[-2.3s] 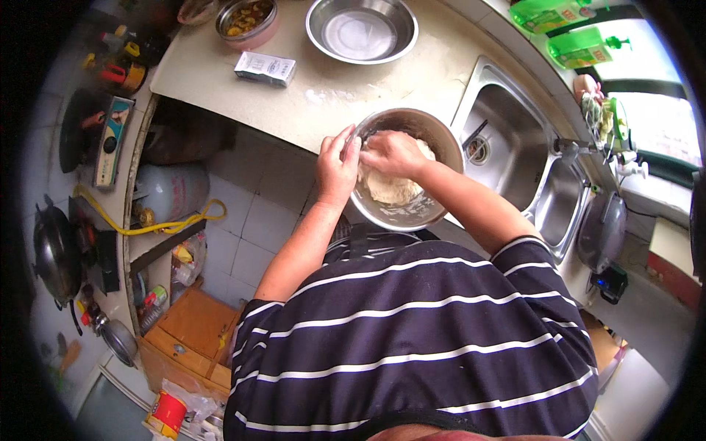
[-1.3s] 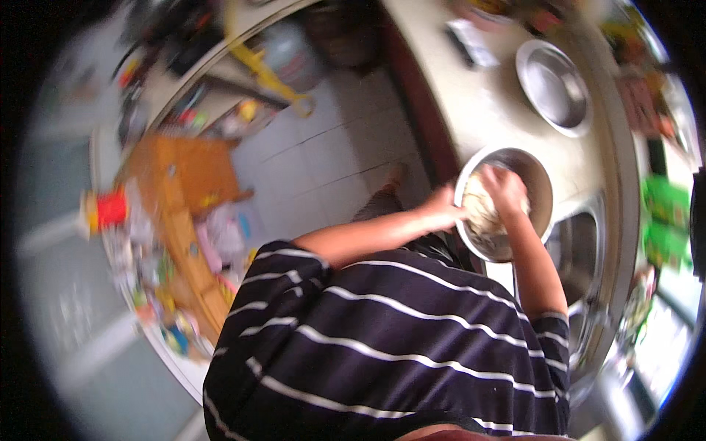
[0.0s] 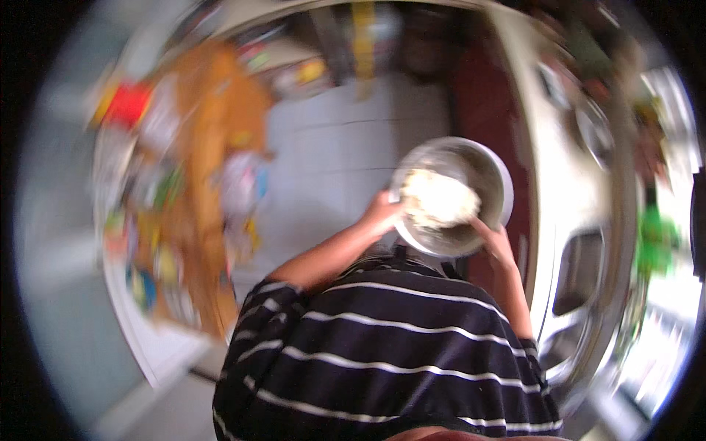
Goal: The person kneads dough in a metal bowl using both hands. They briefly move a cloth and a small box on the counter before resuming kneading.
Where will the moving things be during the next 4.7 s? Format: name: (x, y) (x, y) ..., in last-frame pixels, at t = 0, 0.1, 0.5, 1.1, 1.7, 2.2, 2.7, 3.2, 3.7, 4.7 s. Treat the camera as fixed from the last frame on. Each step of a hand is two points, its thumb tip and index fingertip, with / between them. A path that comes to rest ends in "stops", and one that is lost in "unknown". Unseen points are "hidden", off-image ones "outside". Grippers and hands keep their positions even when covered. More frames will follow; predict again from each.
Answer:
deep metal mixing bowl: (452, 197) (455, 198) (454, 189) (442, 191) (521, 217) (539, 257) (533, 262) (531, 262) (538, 260) (507, 244)
lump of dough: (439, 200) (440, 200) (436, 193) (425, 193) (511, 206) (533, 242) (529, 247) (529, 247) (533, 245) (508, 239)
green striped cloth: (180, 304) (180, 304) (180, 304) (237, 289) (417, 91) (492, 121) (529, 171) (521, 168) (514, 25) (514, 25)
small white and dark carton: (555, 84) (555, 84) (555, 84) (555, 84) (555, 84) (555, 84) (555, 84) (555, 84) (523, 49) (567, 214)
left hand: (407, 206)/(411, 198) (415, 209)/(410, 190) (221, 264)/(216, 256) (223, 289)/(216, 288) (416, 66)/(424, 59) (521, 119)/(523, 99) (565, 171)/(573, 157) (556, 180)/(569, 175) (512, 55)/(536, 63) (557, 214)/(561, 214)
right hand: (475, 218)/(474, 212) (480, 223)/(476, 218) (475, 243)/(475, 233) (449, 236)/(449, 241) (502, 255)/(502, 252) (510, 272)/(509, 272) (507, 271)/(505, 272) (505, 273)/(504, 275) (507, 268)/(505, 269) (487, 238)/(483, 239)

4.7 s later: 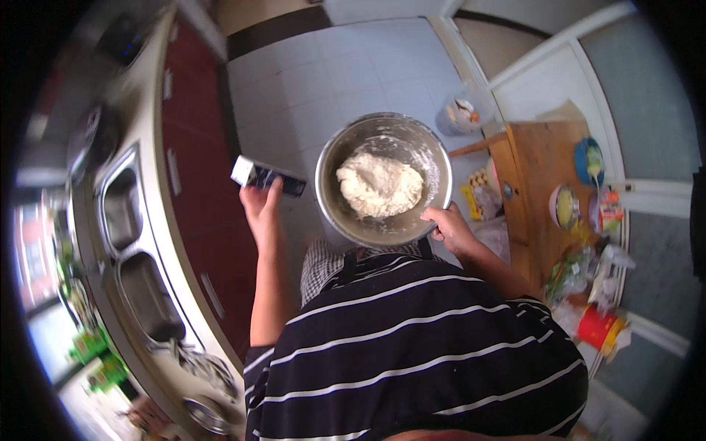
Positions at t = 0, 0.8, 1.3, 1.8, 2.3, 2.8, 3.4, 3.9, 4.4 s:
deep metal mixing bowl: (384, 181) (420, 188) (416, 148) (380, 117) (384, 118) (375, 114) (375, 101) (348, 125) (346, 129)
lump of dough: (379, 185) (413, 191) (397, 145) (361, 137) (342, 141) (340, 152) (351, 150) (340, 200) (340, 219)
green striped cloth: (206, 369) (206, 369) (206, 369) (191, 260) (165, 213) (243, 202) (270, 220) (258, 237) (252, 259)
small white and dark carton: (268, 178) (440, 77) hidden hidden hidden hidden hidden hidden hidden
left hand: (283, 181)/(262, 171) (404, 90)/(397, 84) (257, 174)/(268, 178) (196, 246)/(179, 247) (155, 207)/(143, 208) (255, 154)/(244, 140) (280, 210)/(267, 194) (260, 253)/(245, 257) (236, 302)/(230, 295)
right hand: (426, 216)/(426, 214) (415, 233)/(414, 241) (430, 179)/(434, 181) (417, 141)/(419, 141) (412, 152)/(412, 153) (407, 151)/(411, 151) (411, 135)/(414, 134) (402, 147)/(407, 145) (407, 163)/(404, 158)

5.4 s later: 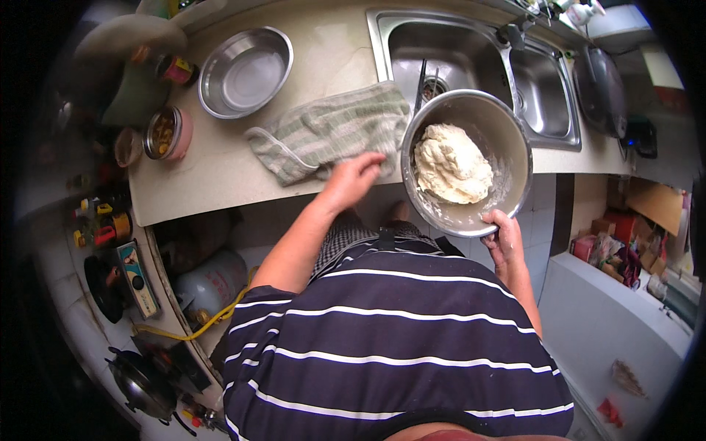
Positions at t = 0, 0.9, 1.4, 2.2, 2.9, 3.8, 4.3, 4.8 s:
deep metal mixing bowl: (467, 163) (356, 143) (352, 145) (357, 150) (361, 153) (360, 161) (360, 165) (363, 168)
lump of dough: (452, 164) (343, 152) (343, 152) (342, 159) (341, 165) (343, 173) (344, 194) (347, 181)
green striped cloth: (331, 132) (249, 180) stops
left hand: (373, 169)/(376, 158) (292, 158)/(282, 145) (299, 161)/(296, 145) (297, 144)/(286, 127) (298, 147)/(291, 132) unknown
right hand: (487, 216)/(487, 212) (441, 114)/(412, 116) (379, 141)/(358, 115) (340, 134)/(338, 125) (311, 148)/(314, 131) (316, 161)/(325, 150) (350, 212)/(341, 182) (320, 174)/(333, 164)

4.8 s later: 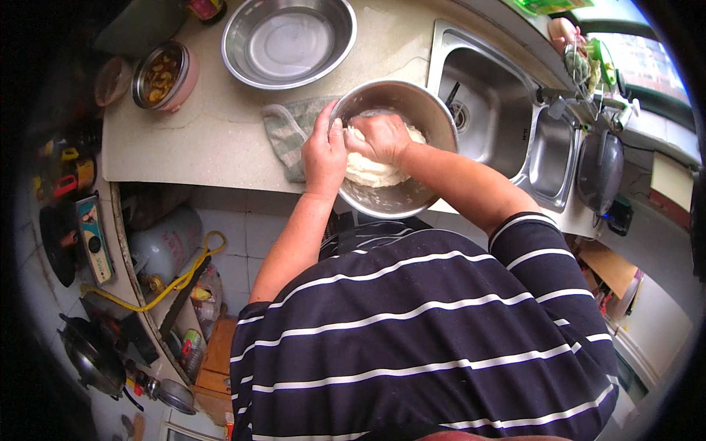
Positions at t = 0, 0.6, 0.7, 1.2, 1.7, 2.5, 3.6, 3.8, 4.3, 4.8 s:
deep metal mixing bowl: (393, 149) (390, 149) (391, 149) (389, 149) (389, 149) (386, 147) (383, 147) (383, 146) (380, 145) (378, 141)
lump of dough: (378, 158) (378, 176) (378, 175) (373, 168) stops
left hand: (337, 122)/(335, 101) (336, 123)/(332, 102) (336, 122)/(333, 101) (336, 121)/(332, 101) (335, 122)/(332, 101) (332, 119)/(330, 100) (318, 112)/(322, 101) (317, 112)/(320, 101) (326, 119)/(323, 101) (328, 148)/(309, 130)
right hand: (346, 140)/(359, 134) (375, 188)/(357, 150) (371, 184)/(352, 146) (353, 141)/(355, 142) (351, 138)/(353, 135) (355, 139)/(350, 126) (338, 150)/(327, 145) (339, 126)/(332, 123) (362, 124)/(356, 120) (339, 137)/(340, 130)

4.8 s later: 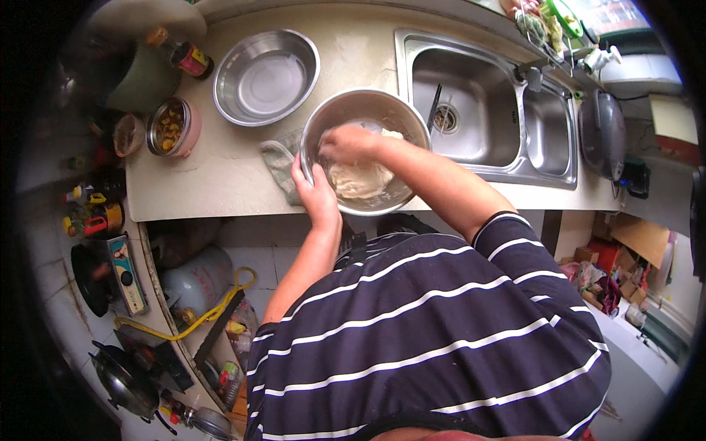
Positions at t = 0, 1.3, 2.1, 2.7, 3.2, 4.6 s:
left hand: (318, 166)/(301, 154) (314, 154)/(303, 134) stops
right hand: (329, 155)/(330, 149) (405, 154)/(400, 148) (406, 190)/(404, 185) (403, 194)/(399, 196) (395, 156)/(388, 144) (373, 147)/(364, 134)

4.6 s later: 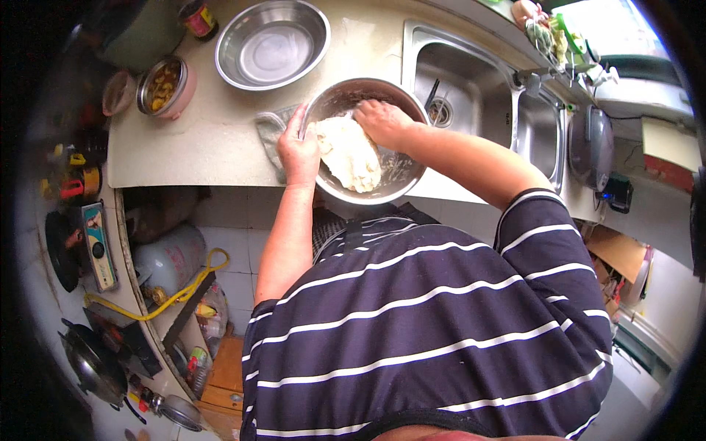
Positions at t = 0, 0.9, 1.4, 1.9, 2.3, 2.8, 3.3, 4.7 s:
right hand: (369, 129)/(362, 115) (388, 185)/(385, 180) (367, 128)/(360, 128) (370, 123)/(356, 134) (374, 125)/(354, 115) (372, 131)/(359, 127) (325, 148)/(317, 123) (363, 170)/(342, 155)

